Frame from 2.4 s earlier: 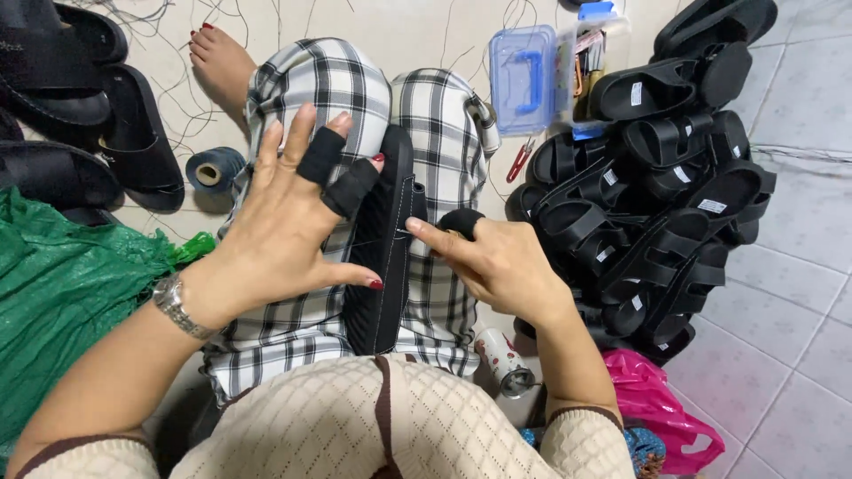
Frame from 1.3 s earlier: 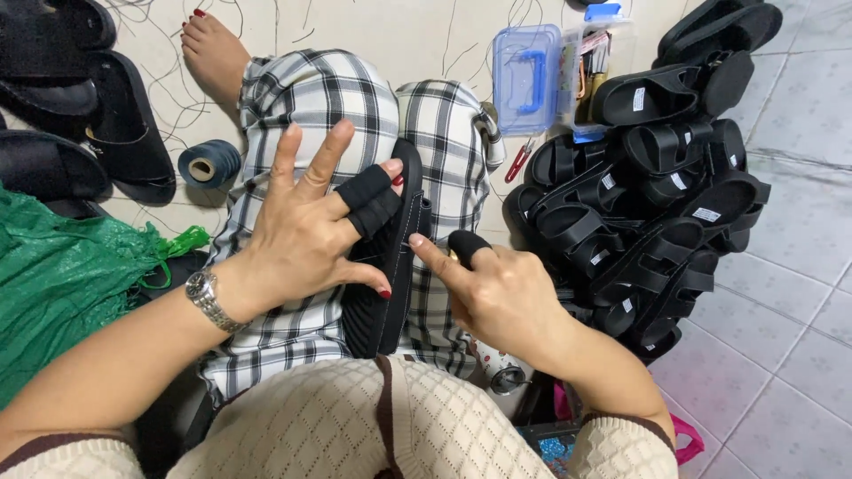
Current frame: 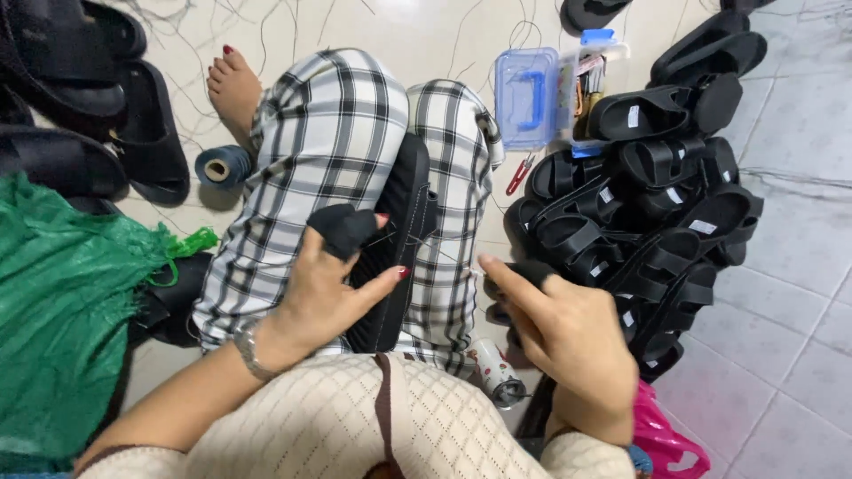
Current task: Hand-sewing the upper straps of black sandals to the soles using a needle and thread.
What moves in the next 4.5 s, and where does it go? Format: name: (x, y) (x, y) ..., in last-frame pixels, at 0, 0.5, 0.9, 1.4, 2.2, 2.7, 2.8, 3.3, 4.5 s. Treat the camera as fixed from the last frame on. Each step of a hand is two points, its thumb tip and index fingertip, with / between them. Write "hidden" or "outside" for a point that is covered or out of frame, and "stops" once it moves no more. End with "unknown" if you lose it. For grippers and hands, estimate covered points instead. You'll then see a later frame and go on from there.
wooden-handled sewing awl: (501, 278) (462, 255) (463, 257) (482, 259) (464, 244) (453, 234) (454, 231) (455, 235) (441, 229)
sewing thread: (439, 253) (424, 237) (426, 229) (430, 235) (428, 227) (416, 228) (416, 228) hidden (396, 220)
left hand: (391, 275)/(375, 222) (388, 271)/(379, 212) (329, 234)/(323, 205) (369, 273)/(351, 257) (276, 289)/(258, 310) (385, 263)/(394, 142) (388, 265)/(405, 149) (393, 268)/(414, 161) (379, 242)/(383, 224)
right hand: (500, 306)/(479, 252) (449, 261)/(452, 239) (473, 237)/(471, 228) (453, 253)/(458, 239) (510, 191)/(513, 165) (462, 248)/(433, 218) (463, 244)/(432, 215) (463, 257)/(427, 214) (447, 237)/(430, 223)

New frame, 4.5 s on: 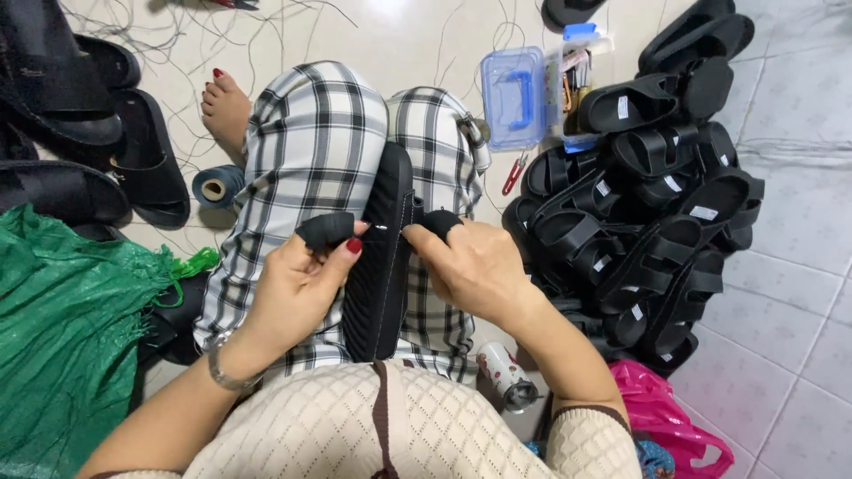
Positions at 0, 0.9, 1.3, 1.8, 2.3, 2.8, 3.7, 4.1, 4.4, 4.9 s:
wooden-handled sewing awl: (421, 233) (452, 244) (468, 264) (472, 253) (496, 202) (476, 211) (441, 228) (450, 231) (423, 222) (422, 226)
sewing thread: (377, 228) (407, 238) (404, 231) (418, 231) (420, 225) (406, 229) (400, 230) (400, 230) (403, 229) (408, 227)
left hand: (362, 250)/(364, 232) (375, 284)/(359, 223) (313, 240)/(305, 209) (360, 285)/(331, 271) (381, 270)/(331, 285) (168, 182)/(144, 197) (376, 267)/(392, 159) (381, 271)/(392, 167) (388, 264)/(390, 166) (345, 269)/(356, 253)
right hand: (428, 241)/(409, 228) (448, 250)/(449, 231) (466, 238)/(463, 229) (445, 257)/(444, 234) (463, 194)/(453, 207) (482, 234)/(461, 194) (451, 240)/(416, 212) (452, 252)/(417, 213) (440, 252)/(405, 212) (429, 229)/(415, 211)

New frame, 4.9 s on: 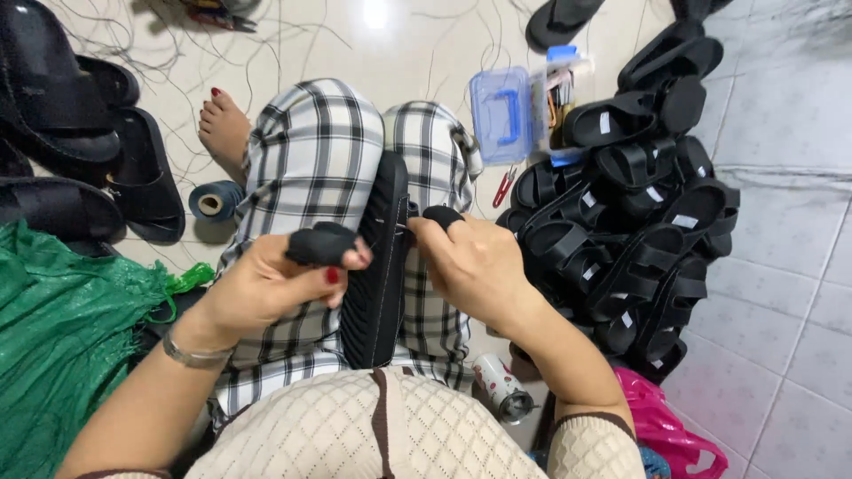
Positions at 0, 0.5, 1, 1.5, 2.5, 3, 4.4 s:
black sandal: (378, 261) (383, 258) (386, 262) (391, 260) (388, 268) (386, 268) (396, 270)
wooden-handled sewing awl: (421, 230) (443, 236) (464, 243) (468, 238) (450, 220) (456, 226) (467, 230)
sewing thread: (407, 232) (411, 230) (418, 230) (422, 216) (422, 213) (423, 207) (433, 213)
left hand: (345, 273)/(356, 257) (392, 269)/(370, 222) (399, 262)/(379, 194) (410, 248)/(386, 201) (411, 245)/(399, 219) (408, 243)/(399, 217) (418, 244)/(411, 219)
right hand: (427, 234)/(414, 216) (491, 280)/(452, 237) (424, 251)/(448, 213) (466, 240)/(454, 218) (448, 222)/(446, 199) (444, 205)/(449, 195) (453, 204)/(458, 194)

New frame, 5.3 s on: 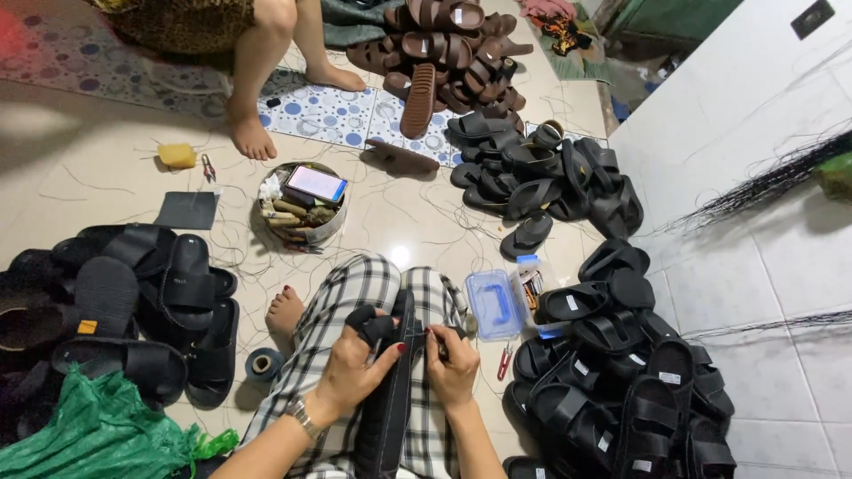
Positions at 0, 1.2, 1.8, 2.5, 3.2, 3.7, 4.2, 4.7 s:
black sandal: (393, 386) (387, 396) (387, 396) (387, 396) (380, 396) (375, 399) (382, 392) (386, 398)
wooden-handled sewing awl: (439, 346) (561, 362) (456, 350) (446, 352) (436, 354) (418, 358) (414, 346) hidden
sewing thread: (414, 331) (406, 358) (410, 357) (399, 366) (382, 365) (385, 354) (389, 343) (392, 354)
left hand: (397, 351)/(392, 327) (240, 331)/(232, 307) (388, 390)/(393, 337) (245, 346)/(212, 356) (380, 396)/(393, 315) (385, 397)/(392, 322) (357, 384)/(360, 381) (395, 394)/(379, 371)
right hand: (431, 339)/(432, 329) (548, 357)/(550, 342) (440, 349)/(434, 358) (464, 360)/(450, 326) (440, 369)/(410, 347) (427, 379)/(399, 349) (428, 356)/(414, 341) (431, 360)/(405, 347)

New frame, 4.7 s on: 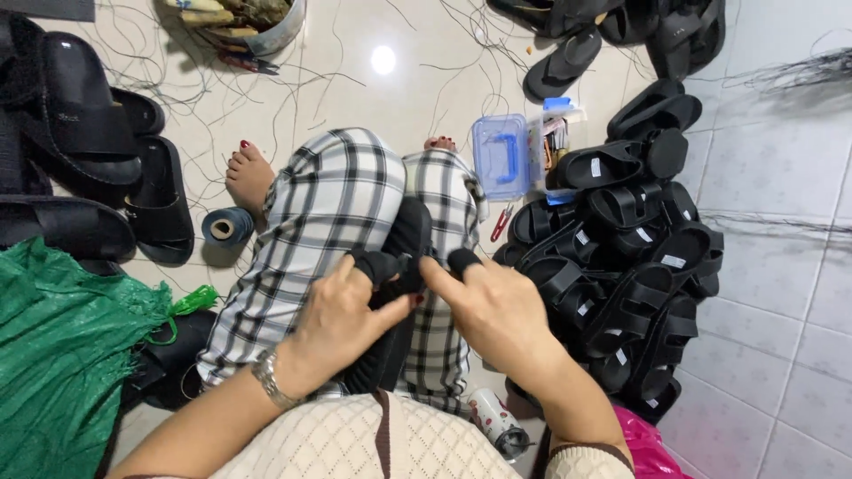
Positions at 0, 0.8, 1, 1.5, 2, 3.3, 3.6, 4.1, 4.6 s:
black sandal: (395, 295) (401, 292) (398, 294) (387, 299) (392, 302) (409, 295) (415, 286) (412, 266) (409, 271)
wooden-handled sewing awl: hidden hidden hidden (474, 280) (449, 297) (496, 240) (483, 242) hidden hidden
sewing thread: (408, 263) (411, 274) (430, 269) (421, 259) (417, 264) (438, 253) (437, 248) (435, 239) (434, 231)
left hand: (408, 299)/(389, 272) (422, 308)/(395, 248) (414, 305)/(392, 251) (390, 299)/(377, 235) (386, 288)/(377, 244) (415, 285)/(360, 301) (408, 290)/(365, 319) (411, 324)/(384, 267) (267, 281)/(272, 262)
right hand: (457, 275)/(425, 259) (489, 303)/(445, 265) (523, 329)/(477, 283) (444, 284)/(460, 267) (456, 282)/(443, 266) (469, 228)/(461, 235) (454, 224)/(451, 233) (424, 199)/(440, 153) (503, 235)/(530, 193)

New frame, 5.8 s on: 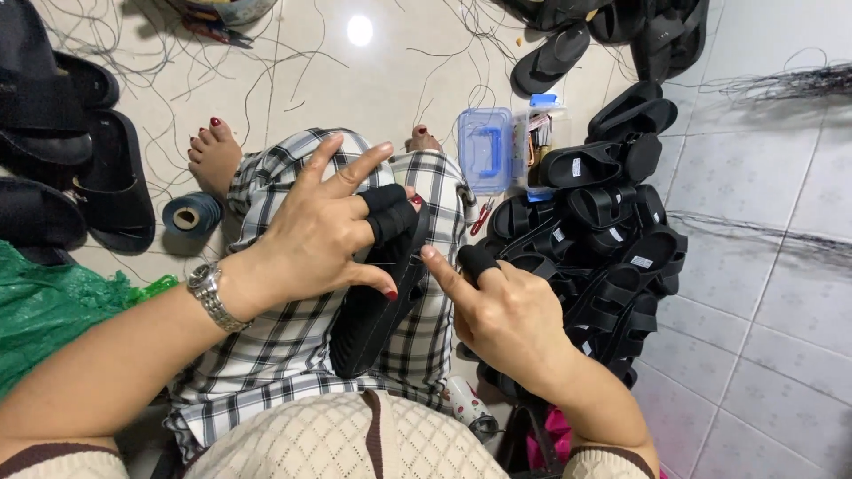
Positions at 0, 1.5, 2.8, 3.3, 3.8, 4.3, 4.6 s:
wooden-handled sewing awl: hidden (504, 304) (486, 282) (514, 234) (491, 237) (468, 240) (469, 238)
sewing thread: hidden (390, 247) (426, 253) (424, 241) (403, 241) (402, 245) hidden
left hand: (387, 289)/(377, 234) (378, 285)/(356, 228) (346, 295)/(346, 278) (380, 286)/(327, 296) (194, 220)/(165, 233) (390, 280)/(404, 187) (394, 279)/(409, 192)
right hand: (469, 291)/(429, 247) (466, 317)/(490, 269) (450, 268)/(451, 262) (492, 219)/(479, 230) (484, 242)/(478, 210) (478, 253)/(439, 229) (483, 254)/(439, 225)

